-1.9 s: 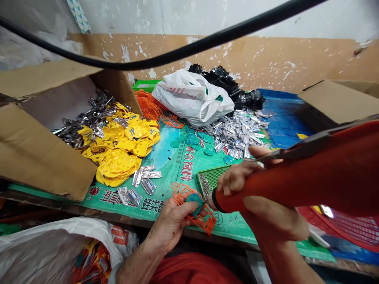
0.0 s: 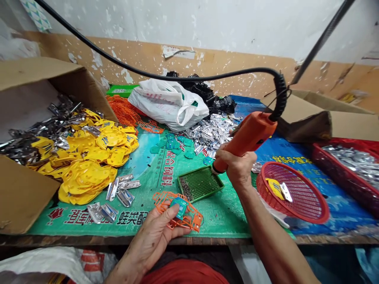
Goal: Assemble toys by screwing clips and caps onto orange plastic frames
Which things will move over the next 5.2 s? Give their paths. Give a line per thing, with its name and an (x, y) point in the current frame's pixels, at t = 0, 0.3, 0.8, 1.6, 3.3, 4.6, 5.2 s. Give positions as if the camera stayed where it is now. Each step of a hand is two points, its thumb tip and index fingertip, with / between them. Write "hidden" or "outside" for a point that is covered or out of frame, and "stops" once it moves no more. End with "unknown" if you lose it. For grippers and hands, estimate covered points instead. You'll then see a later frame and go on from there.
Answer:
orange electric screwdriver: (246, 140) (269, 130) (246, 170) (239, 172) (228, 117) (225, 101) (225, 101)
orange plastic frame with teal cap: (178, 211) (172, 212) (174, 212) (174, 213) (157, 234) (153, 206) (153, 197)
silver clip: hidden hidden hidden hidden hidden (168, 193) (178, 195)
left hand: (181, 203)/(181, 201) (176, 203)/(176, 200) (177, 204)/(179, 201) (177, 206)/(180, 201) (160, 226)/(166, 209) (153, 211)/(153, 189) (154, 201)/(150, 183)
right hand: (216, 150)/(222, 151) (226, 145)/(232, 146) (222, 183)/(231, 167) (217, 188)/(225, 165) (182, 165)/(187, 144) (170, 197)/(170, 199) (180, 200)/(176, 185)

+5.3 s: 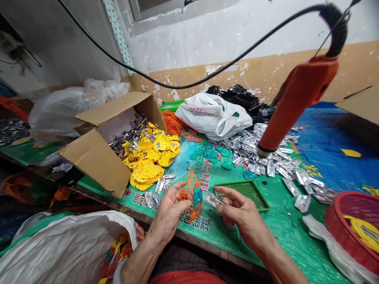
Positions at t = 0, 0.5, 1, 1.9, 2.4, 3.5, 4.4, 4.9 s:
orange plastic frame with teal cap: (193, 196) (194, 208) (196, 198) (205, 212) (199, 212) (212, 212) (221, 211) (221, 212)
silver clip: (214, 201) (215, 202) (217, 210) (224, 216) (216, 210) (217, 219) (221, 227) (220, 226)
left hand: (194, 201)/(189, 183) (197, 202)/(192, 187) (199, 199)/(193, 185) (206, 217)/(199, 225) (204, 228)/(201, 215) (212, 214)/(220, 225) (208, 228)/(225, 219) (211, 228)/(227, 222)
right hand: (217, 206)/(213, 191) (215, 210)/(214, 193) (219, 212)/(217, 207) (217, 229)/(217, 213) (216, 220)/(209, 202) (215, 218)/(215, 201) (237, 230)/(231, 232) (236, 230)/(230, 232)

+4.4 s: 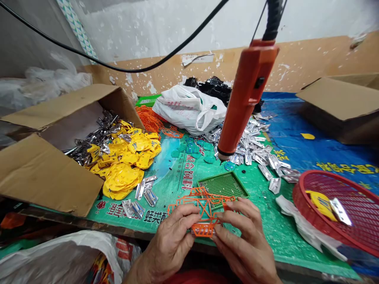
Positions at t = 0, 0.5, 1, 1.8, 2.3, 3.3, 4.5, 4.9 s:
orange plastic frame with teal cap: (203, 211) (204, 212) (205, 210) (205, 213) (212, 214) (207, 216) (190, 234) (189, 235)
silver clip: (204, 229) (203, 228) (202, 228) (205, 232) hidden hidden (193, 227) (195, 226)
left hand: (191, 232)/(207, 220) (195, 230)/(210, 222) (200, 229)/(209, 224) (199, 233)/(210, 227) (199, 229)/(207, 229) (196, 231)/(205, 233) (197, 238)/(199, 250) (195, 235)/(197, 251)
right hand: (220, 229)/(214, 233) (219, 229)/(213, 233) (217, 226)/(214, 228) (215, 232)/(213, 224) (226, 232)/(218, 229) (220, 236)/(216, 233) (195, 228)/(198, 237) (196, 231)/(195, 229)

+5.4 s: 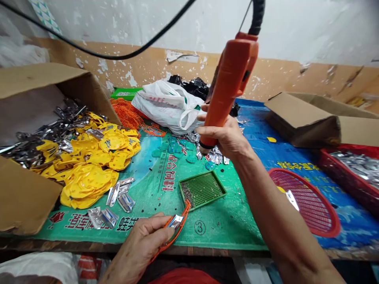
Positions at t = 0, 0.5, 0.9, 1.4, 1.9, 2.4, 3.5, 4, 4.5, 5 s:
orange electric screwdriver: (228, 91) (247, 106) (247, 139) (249, 141) (248, 142) (254, 139) (204, 174) (204, 181) (199, 190) (192, 206)
orange plastic frame with teal cap: (174, 229) (171, 211) (172, 222) (172, 220) (172, 220) (171, 216) (171, 225) (173, 222) (171, 226) (170, 226)
silver clip: (175, 222) (170, 211) (172, 215) (172, 213) (171, 212) (171, 211) (172, 215) stops
left hand: (176, 228)/(182, 235) (170, 217)/(175, 211) (173, 219)/(179, 219) (175, 217)/(179, 219) (174, 216)/(179, 219) (173, 214)/(176, 225) (176, 221)/(179, 230) (177, 220)/(180, 229) (177, 220)/(177, 230) (175, 220)/(177, 231)
right hand: (197, 130)/(203, 109) (213, 141)/(224, 132) (217, 151)/(223, 154) (218, 153)/(225, 155) (218, 155)/(224, 153) (221, 152)/(226, 153) (179, 192)/(190, 161) (179, 194)/(185, 173) (173, 203)/(178, 198) (170, 205)/(192, 155)

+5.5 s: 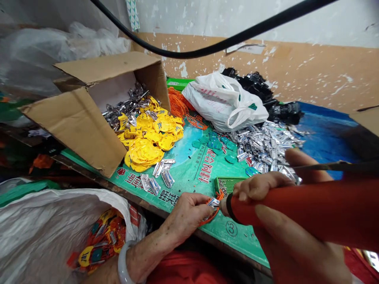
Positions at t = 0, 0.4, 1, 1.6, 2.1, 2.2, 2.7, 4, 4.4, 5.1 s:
orange electric screwdriver: (314, 211) (310, 203) (305, 200) (303, 198) (317, 192) (326, 194) outside (357, 171) (355, 170) (353, 170)
orange plastic frame with teal cap: (212, 211) (212, 212) (212, 212) (210, 216) (207, 212) (210, 208) (211, 198) (198, 216) (202, 216) (208, 214)
silver clip: (214, 203) (214, 205) (214, 205) (212, 206) (210, 204) (212, 204) (209, 199) (201, 203) (207, 202) (206, 204)
left hand: (215, 211)/(216, 220) (217, 211)/(213, 221) (217, 211)/(214, 222) (215, 214)/(215, 219) (213, 211)/(214, 214) (213, 211)/(213, 214) (213, 202)/(215, 207) (206, 203)/(198, 187) (215, 208)/(209, 202) (211, 220)/(210, 210)
right hand: (260, 199)/(292, 154) (266, 197)/(300, 151) (260, 194)/(291, 153) (242, 198)/(266, 162) (261, 194)/(290, 151) (281, 192)/(319, 148) (290, 175)/(309, 172) (283, 172)/(291, 173) (281, 172)/(290, 174) (285, 171)/(293, 173)

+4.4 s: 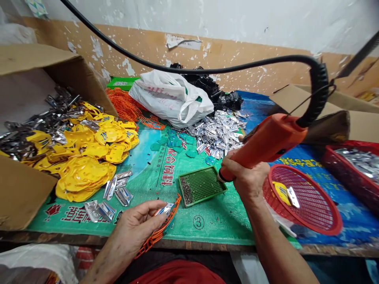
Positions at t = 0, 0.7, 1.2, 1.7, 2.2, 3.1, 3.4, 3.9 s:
orange electric screwdriver: (265, 144) (263, 143) (272, 160) (226, 182) (225, 184) (223, 184) (219, 184) (226, 178)
orange plastic frame with teal cap: (160, 228) (168, 223) (166, 208) (166, 216) (164, 215) (168, 212) (168, 210) (162, 225)
silver clip: (165, 211) (165, 212) (166, 207) (165, 210) (166, 211) (169, 211) (167, 213) (163, 218)
left hand: (172, 214)/(170, 207) (171, 228)/(171, 217) (162, 223)/(165, 206) (167, 221)/(171, 225) (167, 222)/(173, 221) (169, 221)/(172, 225) (167, 223)/(167, 233) (164, 223)/(168, 233)
right hand: (222, 159)/(229, 158) (224, 157)/(230, 157) (238, 167)/(251, 134) (184, 209)/(201, 144) (184, 210)/(201, 147) (175, 210)/(194, 152) (161, 217)/(177, 170) (148, 215)/(169, 172)

